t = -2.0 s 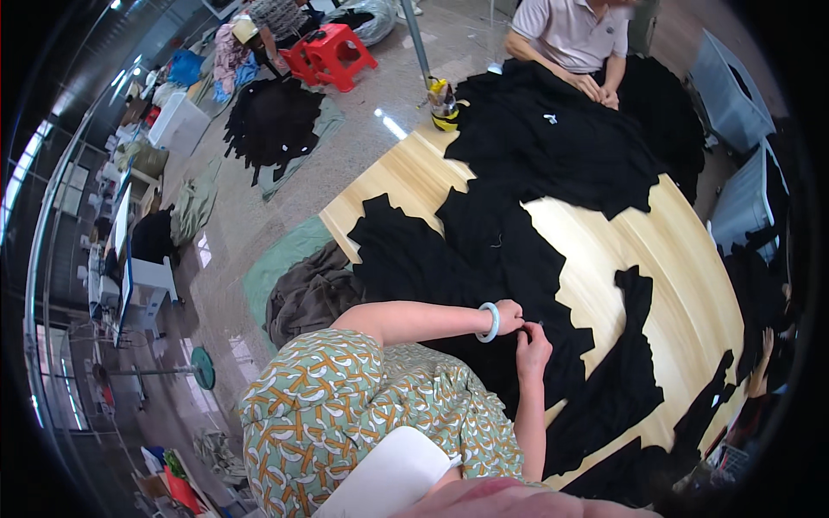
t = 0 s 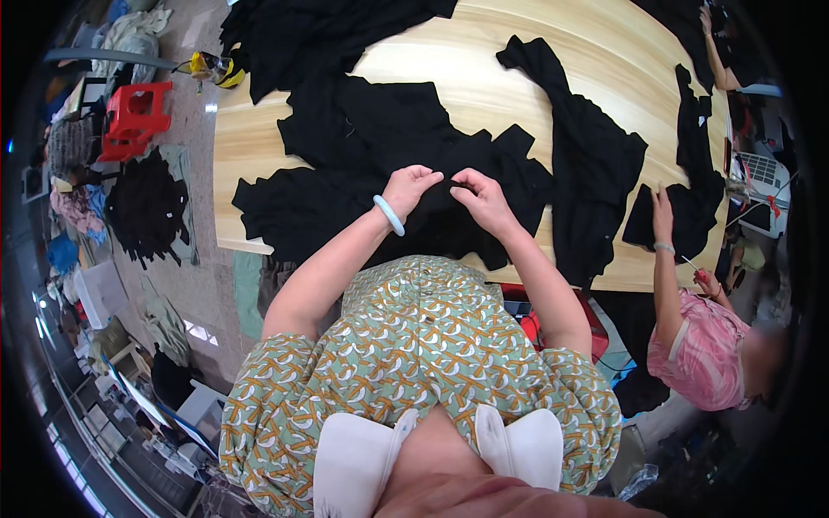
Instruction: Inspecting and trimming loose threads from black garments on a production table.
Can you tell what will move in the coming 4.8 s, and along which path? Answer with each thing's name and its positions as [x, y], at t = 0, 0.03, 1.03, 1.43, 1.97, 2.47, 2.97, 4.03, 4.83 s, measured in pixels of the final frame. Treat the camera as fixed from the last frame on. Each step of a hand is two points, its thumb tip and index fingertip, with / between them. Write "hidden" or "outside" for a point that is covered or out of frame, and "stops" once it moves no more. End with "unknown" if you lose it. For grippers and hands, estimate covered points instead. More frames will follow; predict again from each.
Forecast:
black knit cardigan: [389, 211] [389, 211] [390, 208] [378, 209] [389, 204] [415, 216] [396, 179] [382, 111] [382, 111]
left hand: [440, 178]/[435, 181] [440, 178]/[436, 182] [440, 184]/[431, 184] [427, 188]/[423, 187] [418, 186]/[416, 185] [415, 166]/[444, 173] [346, 120]/[439, 118] [374, 183]/[371, 177] [413, 164]/[402, 169]
right hand: [455, 191]/[454, 188] [454, 190]/[454, 188] [452, 187]/[454, 190] [436, 192]/[439, 194] [439, 188]/[437, 176] [468, 224]/[453, 211] [478, 218]/[473, 142] unknown

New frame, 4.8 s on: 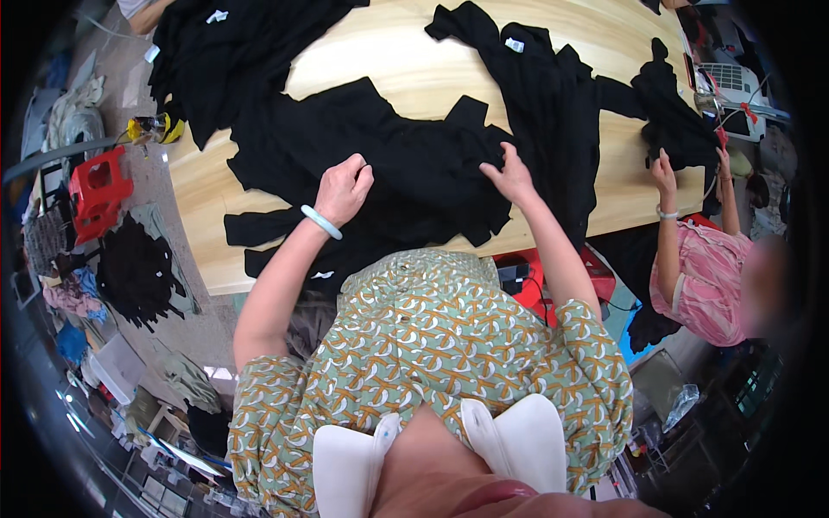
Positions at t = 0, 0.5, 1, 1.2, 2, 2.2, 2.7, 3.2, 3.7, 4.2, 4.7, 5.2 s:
black knit cardigan: [408, 194] [359, 199] [373, 209] [390, 217] [434, 218] [453, 201] [460, 206] [405, 195] [403, 198] [407, 201] [408, 206] [404, 208]
left hand: [366, 171]/[357, 179] [230, 207]/[237, 221] [352, 185]/[361, 163] [367, 172]/[384, 148] [398, 173]/[398, 148] [396, 190]/[403, 184] [370, 204]/[374, 202] [339, 236]/[326, 238] [375, 194]/[375, 178] [398, 184]/[395, 188] [422, 194]/[406, 209] [407, 192]/[401, 197]
right hand: [487, 167]/[501, 149] [450, 152]/[452, 147] [411, 248]/[410, 240] [440, 267]/[438, 256] [557, 278]/[555, 269] [599, 217]/[607, 222] [643, 201]/[638, 188] [557, 140]/[553, 133] [452, 170]/[441, 162] [440, 208]/[437, 193] [428, 222]/[436, 218] [417, 213]/[414, 210]

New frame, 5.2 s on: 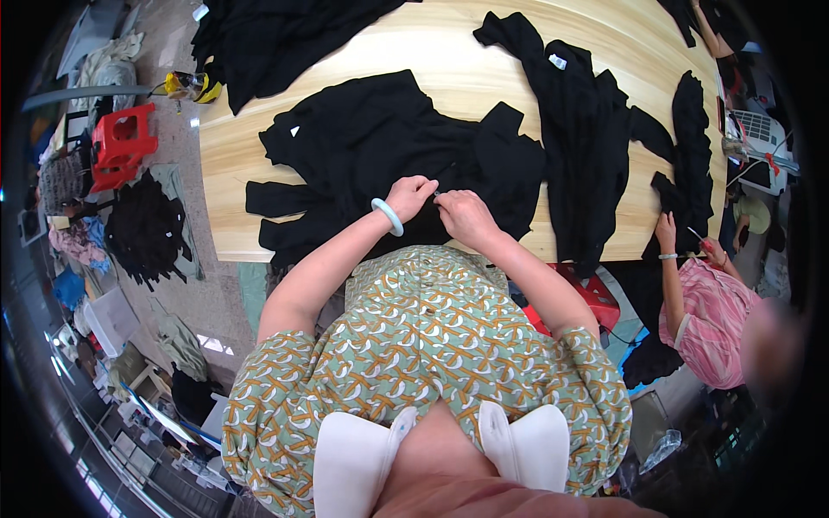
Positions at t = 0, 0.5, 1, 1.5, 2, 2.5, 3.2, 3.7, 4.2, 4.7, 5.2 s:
left hand: [437, 186]/[430, 191] [431, 184]/[428, 187] [431, 182]/[429, 175] [419, 181]/[422, 177] [423, 199]/[417, 202] [454, 189]/[444, 197] [444, 185]/[438, 184] [444, 185]/[441, 189] [437, 194]/[434, 187] [415, 183]/[417, 178] [399, 209]/[402, 206]
right hand: [444, 208]/[442, 204] [442, 196]/[437, 190] [442, 181]/[443, 181] [440, 183]/[437, 182] [449, 216]/[453, 211] [474, 208]/[470, 206] [462, 198]/[457, 195] [456, 193]/[455, 185] [448, 190]/[449, 191] [437, 181]/[436, 178] [444, 209]/[442, 208]

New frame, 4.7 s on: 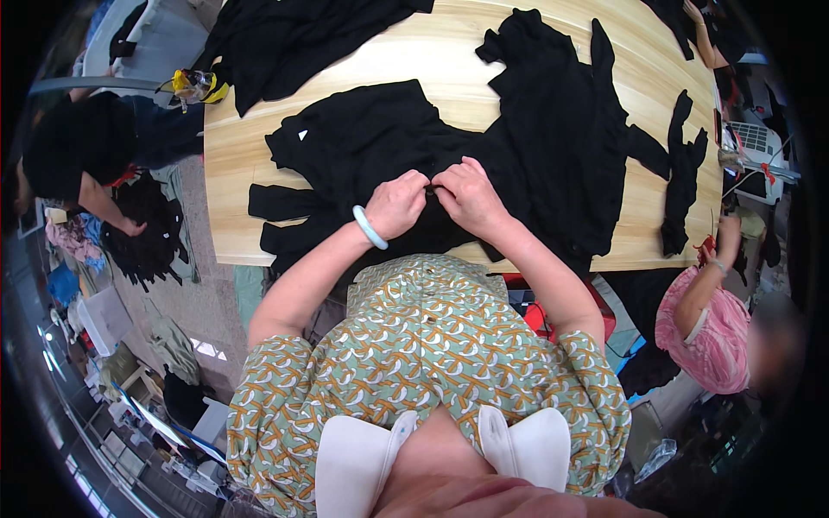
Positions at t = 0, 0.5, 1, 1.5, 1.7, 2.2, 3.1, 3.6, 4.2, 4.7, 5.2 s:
black knit cardigan: [431, 207] [426, 213] [423, 213] [423, 214] [433, 216] [432, 210] [436, 211] [434, 209] [435, 209] [445, 220] [426, 218]
left hand: [420, 192]/[421, 187] [401, 217]/[405, 215] [435, 188]/[434, 207] [426, 173]/[416, 177] [439, 171]/[434, 180] [428, 186]/[427, 198] [440, 180]/[435, 182] [442, 182]/[438, 183] [447, 200]/[439, 197] [444, 193]/[443, 193] [438, 205]/[434, 196]
right hand: [441, 190]/[440, 187] [446, 218]/[444, 217] [443, 212]/[438, 207] [459, 204]/[452, 202] [456, 206]/[448, 203] [463, 188]/[454, 184] [454, 187]/[450, 182] [448, 190]/[446, 186] [450, 192]/[448, 189] [455, 191]/[450, 188] [446, 205]/[441, 199]

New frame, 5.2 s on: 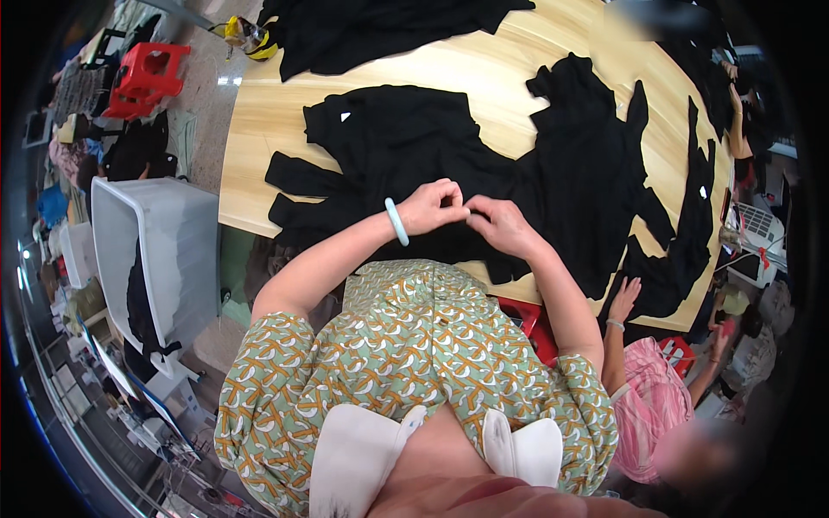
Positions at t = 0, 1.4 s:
black knit cardigan: [447, 227] [409, 146]
left hand: [462, 217]/[459, 207] [380, 171]/[384, 179]

